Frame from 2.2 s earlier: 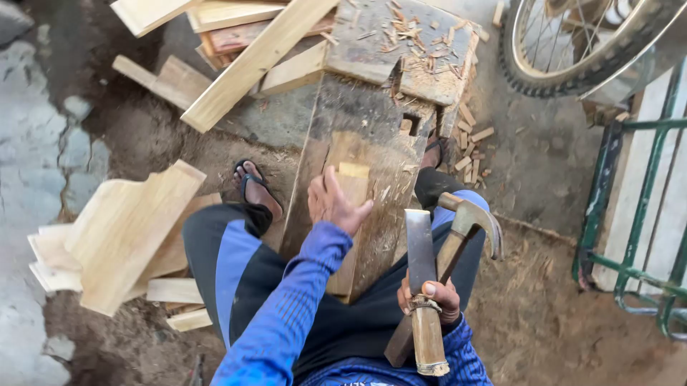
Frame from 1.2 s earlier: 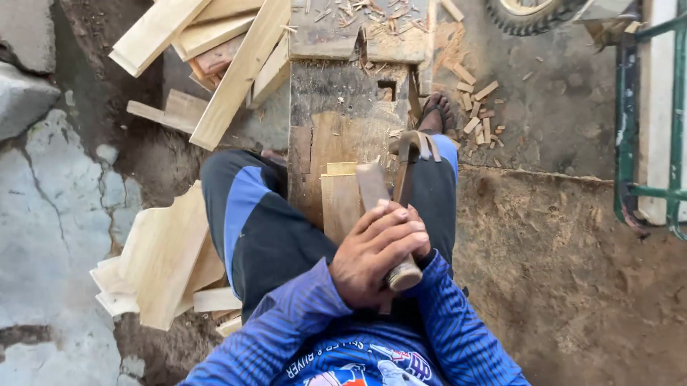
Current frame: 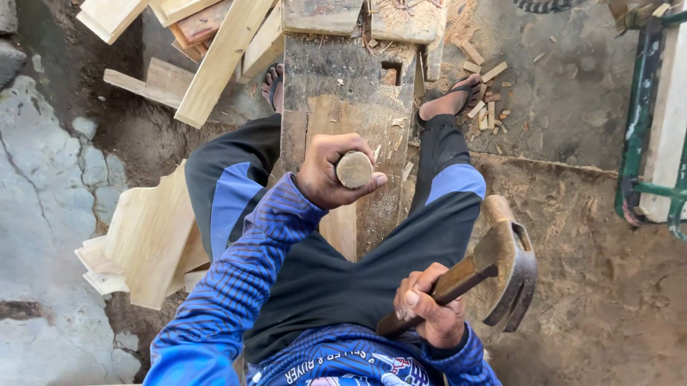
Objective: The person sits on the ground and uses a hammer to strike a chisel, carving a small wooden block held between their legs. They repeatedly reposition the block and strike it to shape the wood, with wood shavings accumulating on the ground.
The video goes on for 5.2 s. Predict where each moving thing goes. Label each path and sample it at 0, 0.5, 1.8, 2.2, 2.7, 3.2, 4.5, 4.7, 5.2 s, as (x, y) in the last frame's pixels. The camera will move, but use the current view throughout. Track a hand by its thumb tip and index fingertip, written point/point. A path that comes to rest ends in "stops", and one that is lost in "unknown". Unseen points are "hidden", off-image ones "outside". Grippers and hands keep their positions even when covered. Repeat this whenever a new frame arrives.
claw hammer with wooden handle: (467, 276) (464, 272) (428, 207) (392, 212) (390, 207) (385, 191) (385, 201) (414, 213) (466, 235)
wide chisel with wooden handle: (352, 170) (348, 165) (352, 173) (346, 172) (341, 167) (335, 160) (339, 158) (303, 162) (373, 164)
left hand: (382, 180)/(369, 169) (385, 177)/(369, 163) (376, 182)/(372, 167) (377, 193)/(356, 172) (375, 200)/(372, 175) (373, 184)/(365, 167) (369, 191)/(368, 165) (328, 176)/(321, 164) (399, 181)/(390, 167)
right hand: (412, 295)/(422, 295) (414, 287)/(424, 287) (437, 245)/(426, 232) (396, 245)/(416, 236) (397, 237)/(413, 232) (394, 224)/(412, 218) (392, 236)/(415, 233) (413, 251)/(428, 255) (471, 263)/(447, 253)

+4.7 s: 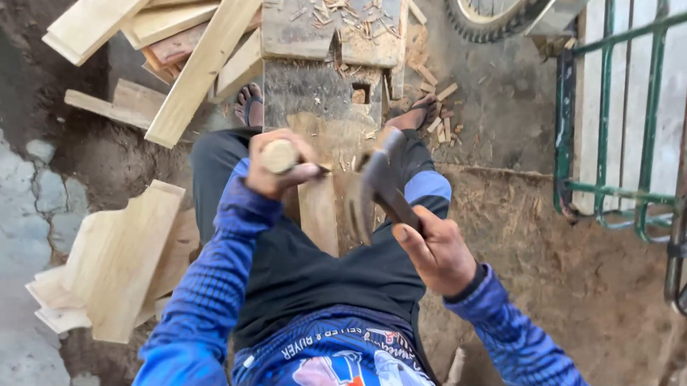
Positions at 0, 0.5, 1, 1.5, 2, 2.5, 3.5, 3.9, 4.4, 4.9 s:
claw hammer with wooden handle: (392, 202) (437, 218) (429, 218) (424, 217) (422, 216) (418, 212) (476, 220) (420, 200) (349, 196) (403, 205)
wide chisel with wooden handle: (292, 161) (354, 163) (337, 152) (336, 156) (328, 158) (335, 163) (333, 172) (328, 172) (308, 175) (277, 144)
left hand: (315, 172)/(308, 163) (377, 176)/(368, 164) (360, 169)/(350, 159) (360, 172)/(350, 162) (355, 172)/(344, 164) (359, 178)/(350, 168) (354, 192)/(348, 180) (342, 189)/(340, 175) (334, 192)/(334, 176) (301, 145)/(289, 135)
right hand: (394, 233)/(406, 240) (443, 239)/(422, 238) (436, 246)/(414, 245) (433, 245)/(411, 244) (432, 244)/(409, 242) (427, 241)/(408, 242) (390, 233)/(396, 228) (387, 231)/(389, 222) (359, 218)/(382, 212) (391, 238)/(394, 237)

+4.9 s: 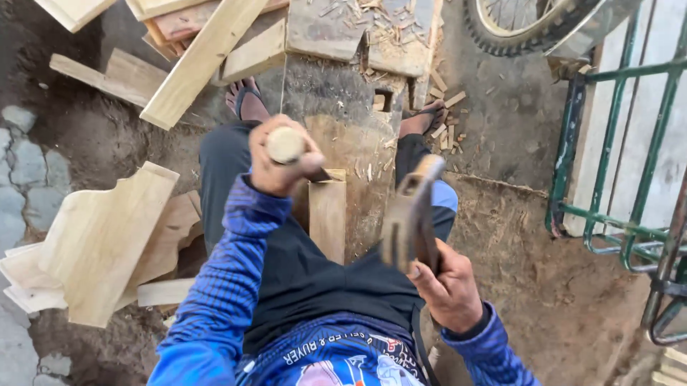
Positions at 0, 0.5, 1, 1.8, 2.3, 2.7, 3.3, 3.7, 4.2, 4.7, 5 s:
claw hammer with wooden handle: (421, 231) (485, 230) (489, 213) (478, 232) (467, 239) (542, 236) (514, 217) (503, 198) (542, 197) (471, 219) (469, 238)
wide chisel with wooden handle: (296, 155) (366, 187) (354, 183) (336, 180) (334, 185) (379, 160) (366, 166) (364, 162) (362, 158) (353, 163) (352, 172)
left hand: (323, 160)/(309, 146) (415, 199)/(402, 189) (399, 203)/(384, 182) (379, 199)/(363, 181) (365, 205)/(356, 180) (424, 178)/(417, 163) (411, 168)/(394, 159) (412, 169)/(391, 152) (404, 162)/(388, 145) (396, 167)/(377, 157) (393, 174)/(379, 168)
right hand: (407, 265)/(407, 261) (439, 250)/(452, 244) (481, 232)/(461, 232) (495, 264)/(488, 251) (448, 253)/(451, 240) (551, 255)/(506, 252) (531, 223)/(485, 236) (505, 215)/(476, 224) (532, 213)/(530, 232) (478, 246)/(471, 234) (466, 260)/(490, 234)

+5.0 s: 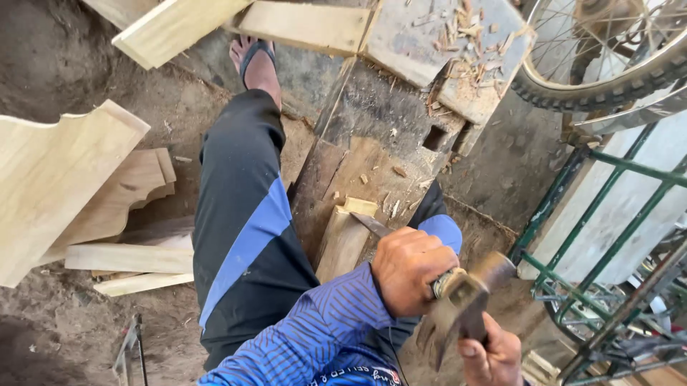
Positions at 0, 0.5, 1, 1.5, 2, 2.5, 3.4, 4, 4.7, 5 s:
claw hammer with wooden handle: (470, 318) (530, 330) (539, 325) (480, 303) (475, 317) (474, 333) (455, 329) (458, 301) (460, 323) (455, 282)
wide chisel with wooden handle: (405, 252) (420, 251) (414, 243) (406, 240) (414, 226) (426, 234) (427, 249) (418, 260) (407, 262) (415, 205)
left hand: (456, 281)/(445, 270) (474, 287)/(470, 271) (470, 277)/(458, 257) (463, 270)/(451, 253) (439, 250)/(436, 229) (456, 255)/(441, 232) (456, 264)/(442, 245) (442, 280)/(439, 255) (426, 280)/(431, 260) (442, 206)/(427, 198)
right hand: (466, 345)/(488, 318) (524, 347)/(493, 340) (545, 359)/(499, 337) (481, 326)/(471, 318) (472, 340)/(454, 324) (479, 365)/(451, 353) (459, 350)/(431, 335) (476, 346)/(460, 336) (470, 365)/(459, 349) (461, 314)/(432, 306)

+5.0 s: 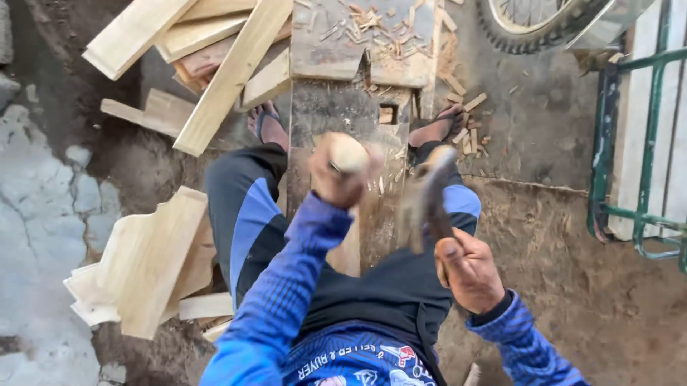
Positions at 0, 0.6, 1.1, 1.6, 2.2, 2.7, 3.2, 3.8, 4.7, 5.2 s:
claw hammer with wooden handle: (438, 220) (480, 220) (482, 253) (478, 252) (481, 251) (484, 249) (471, 243) (425, 220) stops
wide chisel with wooden handle: (345, 160) (455, 259) (457, 273) (451, 273) (451, 275) (453, 275) (442, 270) (402, 257) (353, 150) (348, 152)
small pale wooden block with tenon: (346, 241) (346, 241) (294, 183) (293, 167) (292, 160) (286, 159) (302, 199) (338, 232) stops
left hand: (367, 151)/(354, 151) (466, 333)/(491, 324) (309, 173)/(269, 134) (295, 148)/(280, 117) (280, 142)/(283, 117) (306, 162)/(269, 118) (325, 217)/(300, 176) (403, 295)/(409, 249) (391, 161)/(371, 143) (386, 162)/(366, 145)
right hand: (447, 244)/(437, 255) (474, 254)/(433, 261) (484, 267)/(445, 265) (477, 269)/(436, 268) (475, 273)/(441, 256) (476, 273)/(442, 254) (464, 266)/(430, 249) (415, 243)/(390, 240) (417, 240)/(404, 250) (420, 242)/(407, 250)

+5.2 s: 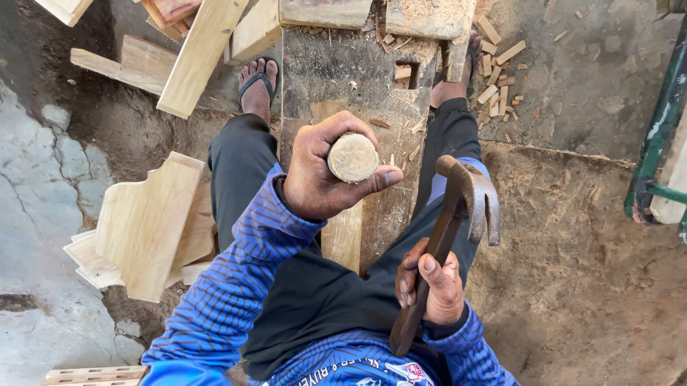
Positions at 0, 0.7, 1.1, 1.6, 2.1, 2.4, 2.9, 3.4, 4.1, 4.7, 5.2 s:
claw hammer with wooden handle: (443, 231) (435, 237) (434, 260) (388, 237) (386, 231) (385, 228) (391, 230) (381, 217) outside (371, 205) (372, 188)
wide chisel with wooden handle: (351, 161) (345, 179) (344, 190) (329, 201) (330, 188) (330, 182) (341, 181) (331, 165) (346, 162) (334, 166) (324, 154)
left hand: (398, 177)/(374, 152) (387, 191)/(368, 171) (364, 197)/(364, 180) (368, 237)/(370, 208) (367, 222)/(363, 193) (366, 218)/(364, 188) (368, 222)/(372, 190) (364, 206)/(360, 179) (369, 195)/(357, 170) (362, 203)/(360, 171) (354, 192)/(348, 161)
right hand: (431, 260)/(415, 263) (424, 270)/(419, 250) (436, 312)/(436, 275) (391, 271)/(419, 261) (392, 269)/(414, 260) (390, 268)/(414, 260) (397, 267)/(417, 265) (383, 255)/(403, 245) (589, 368)/(525, 297) (384, 244)/(404, 232) (381, 231)/(411, 225)

